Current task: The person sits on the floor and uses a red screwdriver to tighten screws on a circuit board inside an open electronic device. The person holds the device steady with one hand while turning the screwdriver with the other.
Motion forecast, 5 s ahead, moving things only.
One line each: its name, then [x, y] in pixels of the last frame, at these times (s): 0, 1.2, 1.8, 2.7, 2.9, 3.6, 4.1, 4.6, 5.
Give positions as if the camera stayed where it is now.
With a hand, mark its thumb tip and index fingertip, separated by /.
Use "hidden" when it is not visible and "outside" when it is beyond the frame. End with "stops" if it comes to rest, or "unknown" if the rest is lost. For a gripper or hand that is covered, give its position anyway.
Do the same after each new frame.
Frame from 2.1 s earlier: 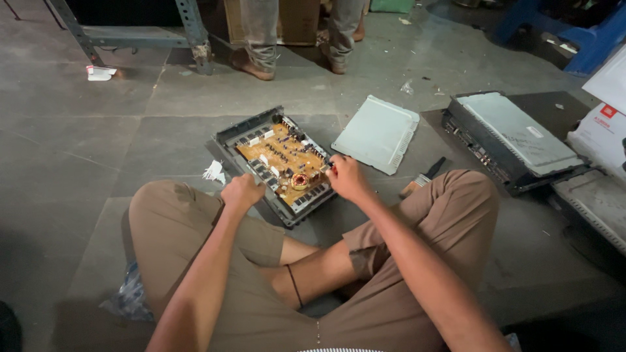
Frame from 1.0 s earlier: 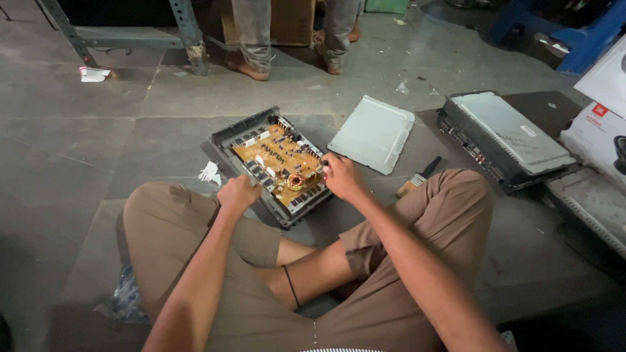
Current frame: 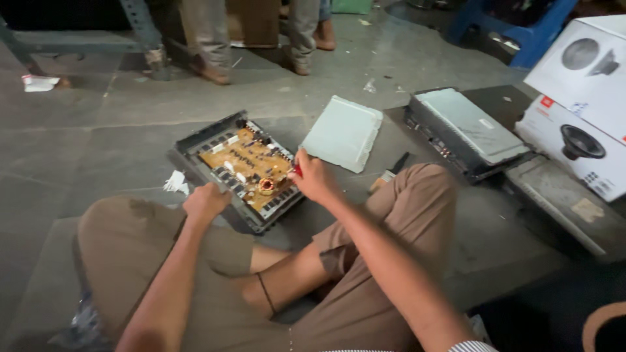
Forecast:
left hand: [231, 193]/[216, 193] [233, 193]/[219, 194] [232, 191]/[217, 194] [231, 194]/[215, 196] [232, 195]/[217, 196] [231, 195]/[216, 198] [231, 195]/[216, 198] [191, 142]/[180, 157] [190, 114]/[199, 122]
right hand: [289, 175]/[299, 162] [299, 165]/[295, 161] [298, 168]/[293, 163] [294, 176]/[289, 169] [295, 176]/[294, 162] [291, 172]/[300, 165] [294, 174]/[299, 166] stops

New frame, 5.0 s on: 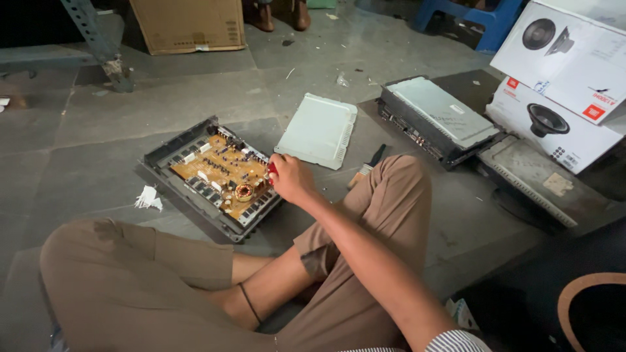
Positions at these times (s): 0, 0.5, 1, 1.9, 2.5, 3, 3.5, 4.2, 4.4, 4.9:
left hand: [133, 125]/[148, 132] [129, 97]/[161, 114] [185, 106]/[212, 124] [106, 127]/[178, 138] [23, 97]/[172, 116] [190, 158]/[185, 171] [202, 201]/[192, 205] stops

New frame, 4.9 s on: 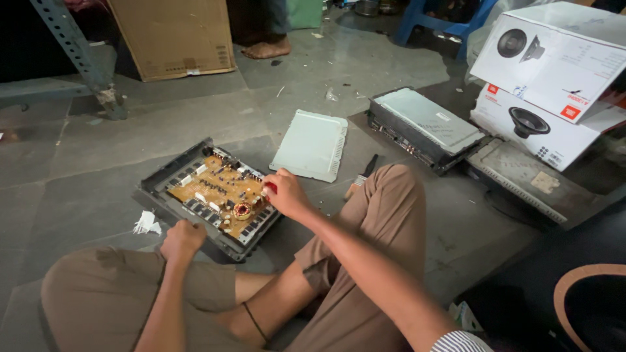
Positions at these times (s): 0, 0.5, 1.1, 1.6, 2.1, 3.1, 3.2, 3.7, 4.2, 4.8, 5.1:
red screwdriver: [270, 188] [268, 189] [267, 194] [267, 194] [266, 195] [267, 198] [270, 196] [267, 201] [269, 197] stops
left hand: [199, 225]/[190, 229] [197, 226]/[186, 231] [198, 229]/[189, 233] [200, 227]/[189, 233] [199, 228]/[189, 233] [210, 234]/[184, 230] [210, 235]/[183, 230] [208, 237]/[184, 235] [210, 234]/[187, 234] [209, 237]/[178, 233] [208, 235]/[174, 231]

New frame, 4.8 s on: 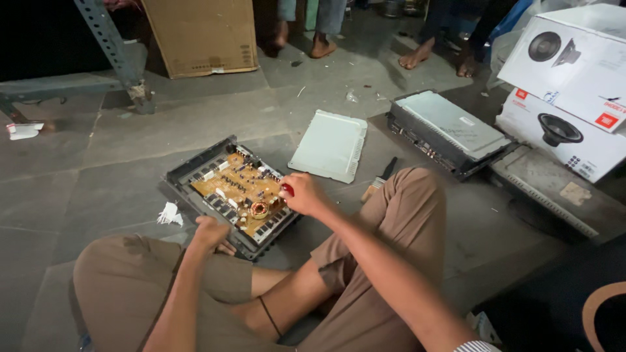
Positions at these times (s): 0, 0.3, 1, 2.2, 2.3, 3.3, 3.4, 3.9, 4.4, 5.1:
open amplifier with circuit board: [235, 196] [233, 195] [233, 191] [235, 189] [234, 189] [235, 188] [235, 189] [237, 188] [238, 187] [236, 183]
left hand: [227, 229]/[198, 223] [226, 227]/[194, 222] [227, 221]/[200, 215] [248, 209]/[241, 203] [252, 209]/[244, 207] [254, 210]/[248, 212] [253, 210]/[248, 212] [256, 207]/[252, 209] [244, 212]/[241, 201] [225, 219]/[223, 227]

